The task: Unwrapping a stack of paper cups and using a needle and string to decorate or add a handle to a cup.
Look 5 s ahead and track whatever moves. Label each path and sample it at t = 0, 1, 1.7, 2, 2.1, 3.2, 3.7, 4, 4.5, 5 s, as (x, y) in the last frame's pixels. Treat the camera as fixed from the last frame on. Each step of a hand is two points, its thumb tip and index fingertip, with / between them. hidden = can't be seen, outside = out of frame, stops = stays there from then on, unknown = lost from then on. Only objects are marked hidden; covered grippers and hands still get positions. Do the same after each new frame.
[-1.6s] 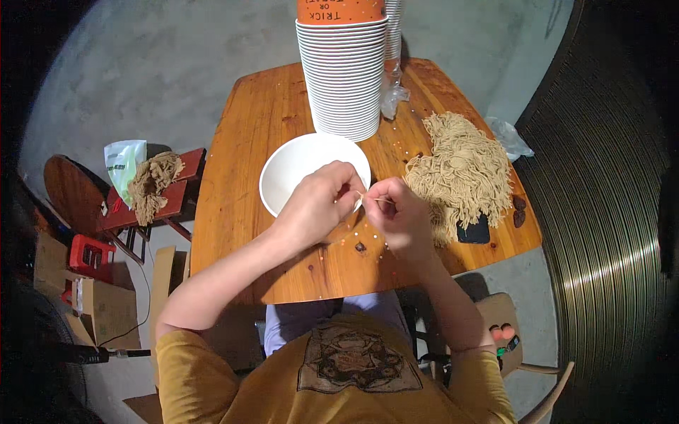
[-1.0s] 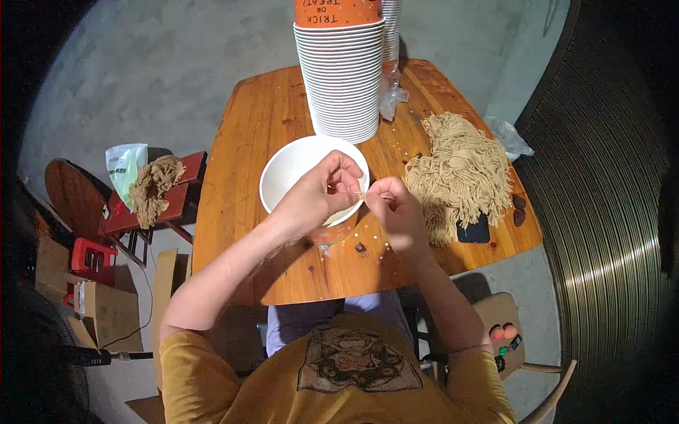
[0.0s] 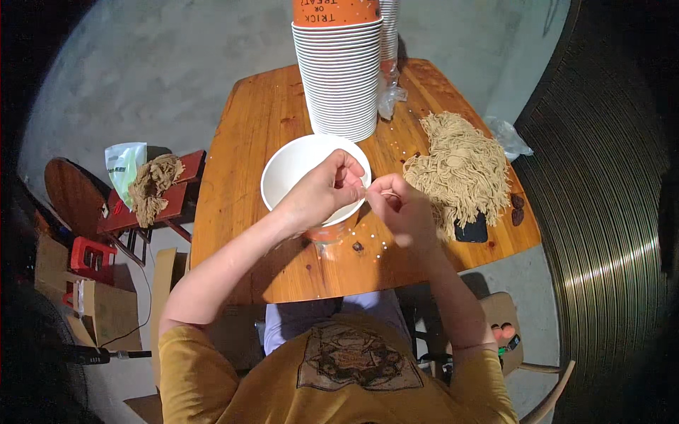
piece of tan string: (368, 192) (364, 197) (363, 200) (363, 199) (364, 201) (366, 201) (370, 200) (374, 199) (367, 204) (365, 209)
left hand: (362, 191)/(358, 178) (352, 194)/(350, 194) (353, 191)/(351, 189) (357, 193)/(352, 193) (356, 193)/(350, 193) (358, 192)/(352, 190) (353, 195)/(348, 190) (355, 192)/(350, 189) (356, 195)/(351, 190) (343, 228)/(328, 216)
right hand: (372, 194)/(372, 196) (374, 193)/(370, 200) (373, 202)/(370, 206) (375, 201)/(371, 207) (376, 201)/(373, 206) (375, 206)/(380, 204) (380, 199)/(383, 202) (384, 197)/(385, 201) (375, 206)/(378, 207) (383, 194)/(376, 192)

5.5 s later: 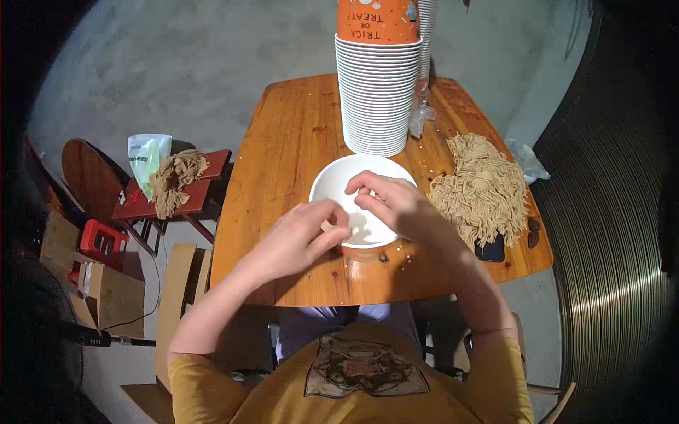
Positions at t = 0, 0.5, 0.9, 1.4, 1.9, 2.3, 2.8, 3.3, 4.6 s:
orange Halloween paper cup: (363, 208) (361, 200) (357, 198) (357, 197) (360, 206) (349, 207) (331, 193) (330, 189) (336, 189)
piece of tan string: (352, 206) (355, 201) (351, 199) (349, 201) (346, 200) (342, 186) (374, 180) (393, 180) (370, 184)
left hand: (347, 237)/(338, 226) (342, 217)/(340, 206) (340, 215)/(333, 217) (325, 218)/(323, 216) (326, 230)/(323, 221) (297, 204)/(303, 202) (288, 173)/(297, 166) (303, 227)/(311, 217) (310, 196)/(320, 179)
right hand: (362, 202)/(356, 193) (364, 191)/(361, 185) (357, 192)/(356, 184) (366, 185)/(363, 179) (364, 185)/(363, 182) (385, 179)/(374, 179) (445, 176)/(438, 171) (450, 159)/(434, 168) (370, 208)/(374, 205)

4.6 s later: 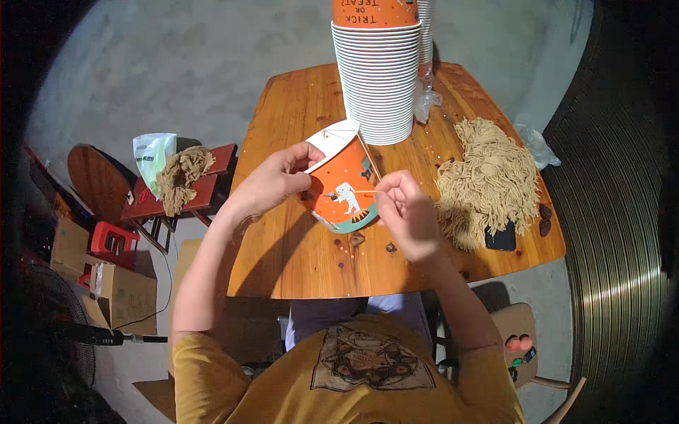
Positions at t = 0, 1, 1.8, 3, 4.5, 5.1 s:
orange Halloween paper cup: (339, 178) (335, 180) (345, 179) (349, 177) (363, 183) (366, 184)
piece of tan string: (375, 172) (367, 160) (385, 171) (380, 141) (389, 172) (386, 159)
left hand: (312, 186)/(323, 169) (302, 176)/(309, 165) (333, 189)/(341, 182) (362, 200)/(374, 186) (407, 182)/(405, 187) (409, 196)/(404, 195)
right hand: (375, 197)/(379, 193) (362, 189)/(366, 189) (356, 209)/(355, 195) (377, 194)/(386, 195) (410, 177)/(407, 175) (408, 173)/(405, 168)

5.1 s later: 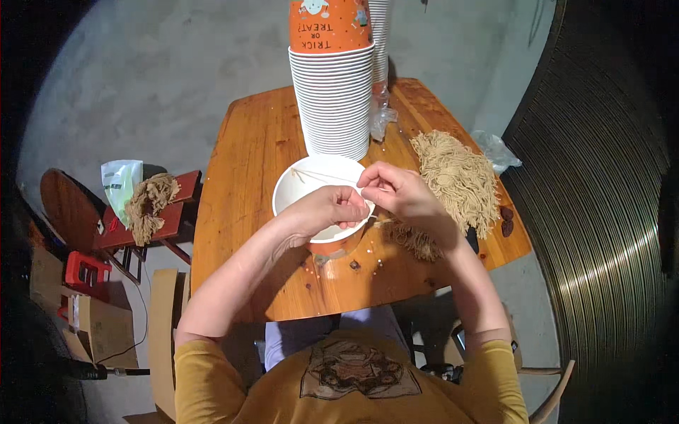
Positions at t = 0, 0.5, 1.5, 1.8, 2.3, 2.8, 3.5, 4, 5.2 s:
orange Halloween paper cup: (325, 206) (322, 202) (322, 204) (322, 204) (319, 203) (318, 202) (323, 188) stops
piece of tan string: (342, 180) (361, 200) (346, 197) (346, 199) (350, 199) (354, 193) (317, 157) (318, 162) (338, 188)
left hand: (366, 214)/(362, 213) (365, 207)/(362, 210) (360, 206)/(363, 204) (358, 217)/(361, 205) (352, 215)/(354, 200) (349, 209)/(355, 189) (348, 207)/(369, 192) (337, 200)/(358, 173) (341, 200)/(340, 199)
right hand: (364, 192)/(360, 187) (374, 216)/(379, 208) (368, 210)/(370, 218) (367, 212)/(371, 217) (363, 207)/(368, 208) (357, 208)/(368, 203) (361, 206)/(365, 195) (354, 202)/(358, 202) (353, 203)/(361, 206)

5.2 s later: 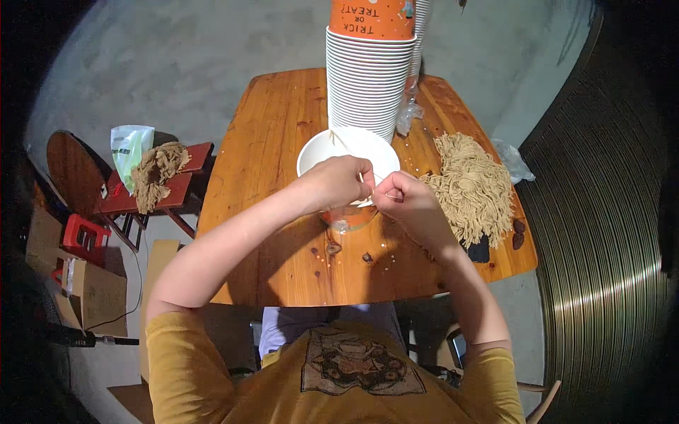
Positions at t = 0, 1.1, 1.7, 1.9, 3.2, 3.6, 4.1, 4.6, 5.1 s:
piece of tan string: (363, 178) (369, 184) (371, 187) (370, 162) (372, 185) (376, 183) (376, 182) stops
left hand: (364, 192)/(363, 190) (366, 197)/(365, 192) (368, 185)/(367, 182) (365, 185)/(363, 182) (366, 182)/(363, 180) (370, 185)/(364, 183) (371, 187)/(374, 168) stops
right hand: (376, 196)/(384, 200) (379, 193)/(383, 197) (386, 189)/(384, 192) (391, 185)/(383, 188) (381, 186)/(386, 190) (382, 187)/(386, 188) (383, 186)/(386, 183) (383, 187)/(387, 183) (386, 176)/(383, 184)

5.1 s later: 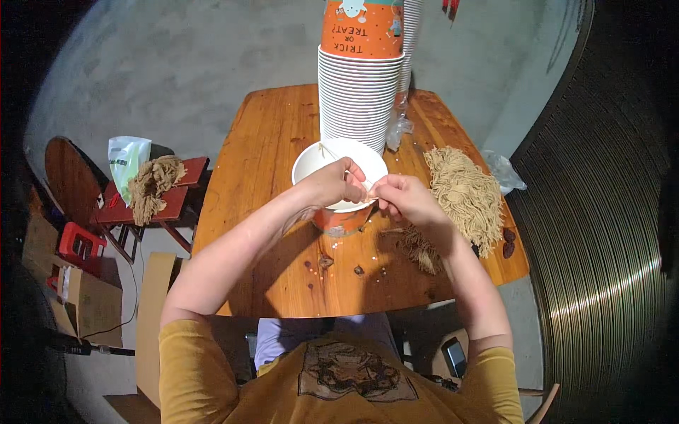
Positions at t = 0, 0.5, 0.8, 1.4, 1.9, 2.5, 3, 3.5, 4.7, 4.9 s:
orange Halloween paper cup: (341, 185) (341, 187) (332, 192) (337, 187) (337, 186) (337, 184) (343, 185) (343, 185) (332, 193) (318, 196)
piece of tan string: (368, 193) (364, 185) (363, 192) (365, 188) (369, 194) (370, 193) (374, 187) (368, 175) (363, 169) (361, 166)
left hand: (362, 200)/(361, 181) (366, 205)/(369, 187) (365, 204)/(365, 194) (360, 203)/(359, 200) (363, 194)/(359, 194) (363, 191)/(356, 192) (364, 194)/(357, 191) (362, 208)/(352, 202) (339, 211)/(339, 207) (319, 202)/(321, 192)
right hand: (375, 191)/(373, 199) (375, 192)/(375, 201) (373, 191)/(373, 201) (373, 195)/(372, 201) (376, 195)/(373, 199) (380, 194)/(375, 196) (375, 199)/(381, 197) (387, 199)/(390, 200) (382, 165)/(375, 160) (377, 165)/(371, 159)

